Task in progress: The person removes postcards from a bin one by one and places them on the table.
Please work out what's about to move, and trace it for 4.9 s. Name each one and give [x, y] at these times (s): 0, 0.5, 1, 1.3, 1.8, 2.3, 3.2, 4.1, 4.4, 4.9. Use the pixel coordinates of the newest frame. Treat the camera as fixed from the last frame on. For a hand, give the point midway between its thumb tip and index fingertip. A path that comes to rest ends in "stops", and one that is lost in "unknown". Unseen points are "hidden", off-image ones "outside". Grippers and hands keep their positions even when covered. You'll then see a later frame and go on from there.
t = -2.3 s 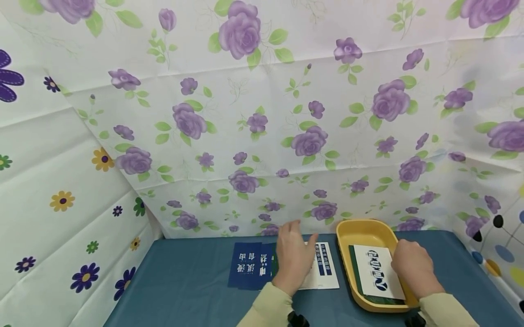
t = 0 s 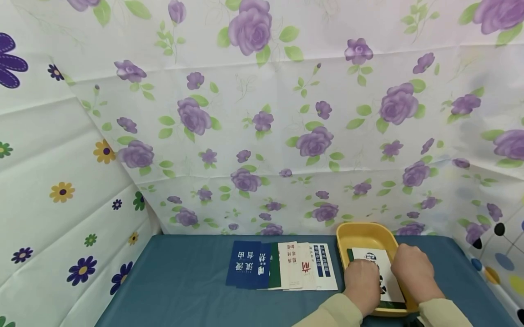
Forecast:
white postcard with blue lettering: [380, 274] [379, 274] [378, 274] [377, 271] [377, 265] [376, 258] [325, 229] [269, 227] [248, 233] [233, 252]
left hand: [371, 280] [367, 276] [371, 278] [366, 274] [361, 261] [361, 256] [309, 226] [255, 226] [234, 231] [219, 246]

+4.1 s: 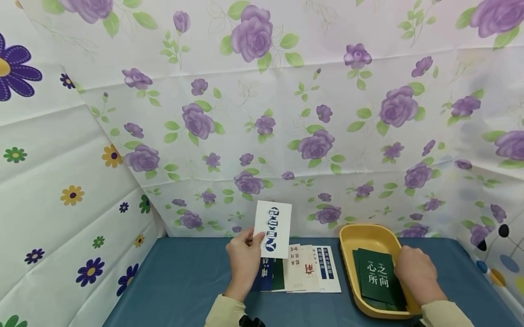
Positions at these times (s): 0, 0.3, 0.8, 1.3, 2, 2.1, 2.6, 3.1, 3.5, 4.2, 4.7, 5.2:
white postcard with blue lettering: [272, 229] [251, 235] [237, 253] [236, 261] stops
left hand: [258, 228] [237, 233] [223, 248] [223, 256] [223, 265] [223, 266] [223, 265] [242, 235] [293, 228] [356, 246] [377, 263] [375, 269]

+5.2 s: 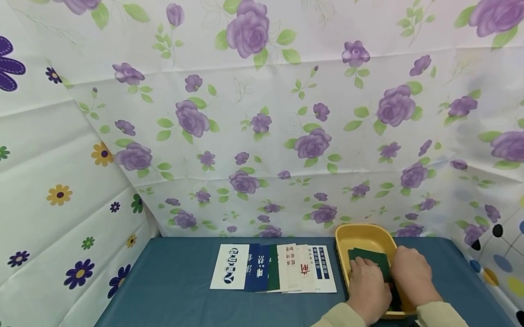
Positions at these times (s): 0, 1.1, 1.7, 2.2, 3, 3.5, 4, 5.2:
green postcard with four large characters: [377, 270] [378, 269] [376, 266] [373, 259] [319, 233] [271, 225] [249, 223] [220, 258]
left hand: [371, 269] [362, 269] [361, 266] [355, 256] [303, 228] [258, 223] [235, 223] [208, 252]

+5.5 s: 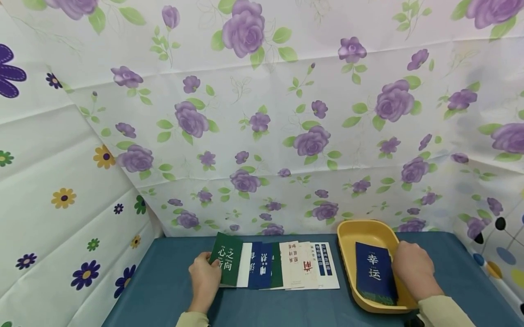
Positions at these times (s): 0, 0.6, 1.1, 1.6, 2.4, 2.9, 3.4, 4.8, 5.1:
left hand: [213, 254] [213, 258] [212, 262] [213, 257] [269, 220] [317, 227] [355, 240] [371, 273] [368, 269]

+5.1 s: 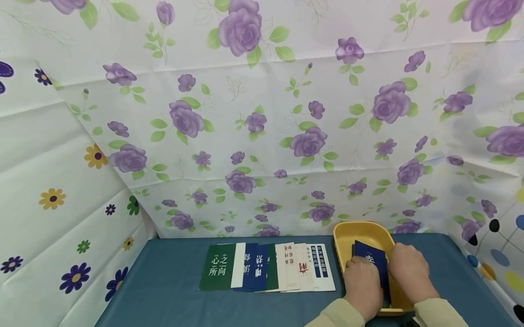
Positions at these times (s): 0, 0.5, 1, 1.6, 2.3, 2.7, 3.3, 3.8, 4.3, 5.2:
blue postcard with two large characters: [374, 266] [376, 264] [377, 262] [375, 263] [352, 243] [328, 235] [300, 229] [261, 226] [220, 236] [208, 259]
left hand: [364, 271] [362, 262] [363, 265] [362, 256] [338, 238] [315, 232] [286, 227] [249, 224] [208, 233] [196, 252]

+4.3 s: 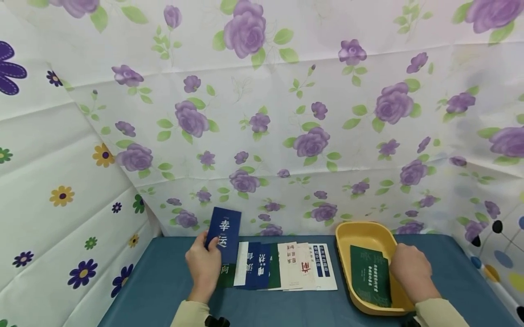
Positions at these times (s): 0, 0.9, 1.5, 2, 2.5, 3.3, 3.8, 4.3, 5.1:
blue postcard with two large characters: [224, 234] [212, 257] [212, 259] [210, 260] stops
left hand: [212, 232] [199, 250] [201, 256] [198, 259] [198, 261] [236, 224] [288, 223] [336, 236] [365, 264]

